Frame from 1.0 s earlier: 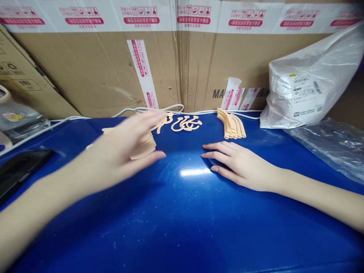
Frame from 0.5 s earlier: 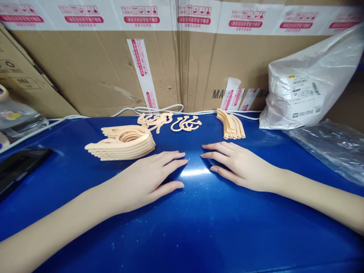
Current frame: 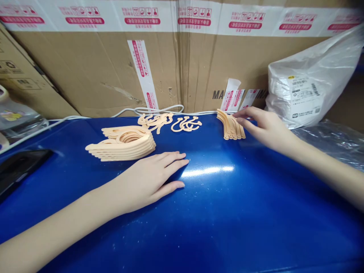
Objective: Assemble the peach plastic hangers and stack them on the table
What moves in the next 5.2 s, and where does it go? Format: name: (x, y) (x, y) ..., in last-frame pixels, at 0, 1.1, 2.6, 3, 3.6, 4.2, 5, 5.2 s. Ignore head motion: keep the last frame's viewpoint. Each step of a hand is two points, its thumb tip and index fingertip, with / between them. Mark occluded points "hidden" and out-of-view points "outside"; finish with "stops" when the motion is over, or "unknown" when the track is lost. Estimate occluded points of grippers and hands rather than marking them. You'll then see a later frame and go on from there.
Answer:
pair of curved peach hanger arms: (239, 125) (239, 125) (246, 127) (246, 128) (246, 128) (249, 128) (218, 170) (215, 180)
right hand: (237, 121)/(233, 121) (237, 124)/(233, 124) (240, 124)/(241, 127) unknown

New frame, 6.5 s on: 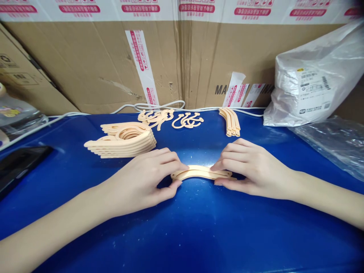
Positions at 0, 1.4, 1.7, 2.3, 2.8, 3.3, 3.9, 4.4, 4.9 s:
peach plastic hook: (174, 123) (174, 123) (174, 123) (172, 121) (174, 127) (179, 142) (173, 149) stops
left hand: (181, 179)/(190, 175) (166, 161)/(183, 156) (163, 159)/(181, 153) (163, 161)/(180, 154) (168, 157)/(175, 151) (167, 156)/(175, 149) (168, 158)/(174, 155) (170, 159)/(175, 157) (173, 159)/(175, 158)
right hand: (216, 180)/(216, 174) (222, 164)/(217, 160) (214, 141)/(211, 139) (175, 125)/(178, 125) (177, 135)/(179, 138) (188, 155)/(187, 159) (180, 159)/(181, 160) (181, 162)/(180, 162) (187, 157)/(188, 155)

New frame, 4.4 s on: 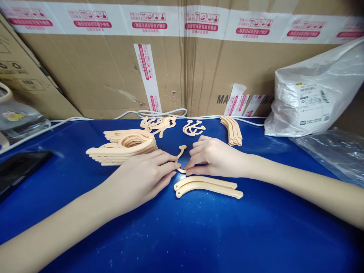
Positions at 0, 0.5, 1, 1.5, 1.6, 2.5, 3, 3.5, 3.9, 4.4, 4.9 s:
small peach hanger clip piece: hidden hidden hidden hidden hidden (205, 138) (219, 156) (221, 157) (220, 153) (219, 155) (218, 155)
left hand: (176, 172)/(180, 168) (180, 173)/(181, 170) (156, 117)/(151, 118) (159, 124)/(150, 123) (158, 124)/(150, 125) (192, 140)/(183, 144) (209, 156)/(198, 160) (214, 158)/(201, 159) (180, 121)/(173, 119) (160, 126)/(153, 124) (155, 126)/(153, 126)
right hand: (187, 174)/(185, 173) (193, 170)/(193, 167) (232, 163)/(227, 163) (233, 160)/(227, 160) (233, 159)/(226, 159) (236, 159)/(229, 144) (240, 160)/(234, 155) (240, 161)/(235, 157) (239, 158)/(237, 157) (237, 159)/(234, 158) (236, 158)/(231, 157)

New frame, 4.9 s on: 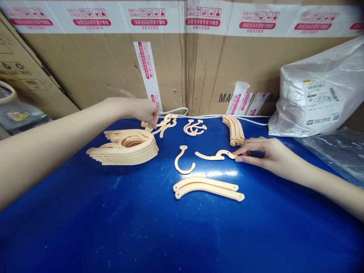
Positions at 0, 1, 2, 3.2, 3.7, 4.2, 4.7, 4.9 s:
small peach hanger clip piece: hidden (223, 149) (221, 158) (217, 157) stops
left hand: (154, 126)/(152, 126) (206, 162)/(201, 168) (198, 158)/(195, 158) (168, 169)/(171, 141) (142, 157)/(145, 122) stops
right hand: (236, 160)/(232, 159) (241, 166)/(237, 155) (249, 164)/(247, 160) (238, 163)/(234, 160) (241, 161)/(237, 159) (240, 161)/(236, 158) stops

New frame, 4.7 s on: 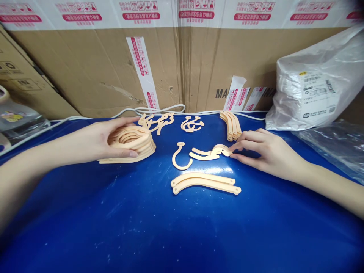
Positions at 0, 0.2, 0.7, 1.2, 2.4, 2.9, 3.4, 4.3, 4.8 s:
folded peach hanger body: (123, 139) (123, 139) (123, 139) (123, 139) (123, 139) (123, 139) (118, 138) (116, 127) (135, 133)

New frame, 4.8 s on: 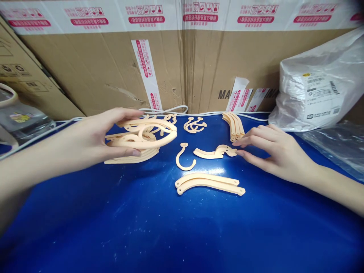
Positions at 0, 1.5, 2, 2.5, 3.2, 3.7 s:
folded peach hanger body: (143, 134) (217, 156) (219, 151) (222, 142) (219, 147) (205, 177)
folded peach hanger body: (128, 148) (125, 144) (126, 141) (191, 222) (201, 224) (203, 226)
left hand: (144, 149)/(143, 115) (130, 151)/(134, 127) (131, 148)/(133, 123) (185, 241)/(208, 199) (209, 252)/(218, 199) (205, 221)/(211, 155)
right hand: (240, 153)/(235, 149) (239, 157)/(240, 166) (241, 156)/(246, 162) (242, 145)/(248, 156) (239, 155)/(245, 161) (232, 178)/(238, 192)

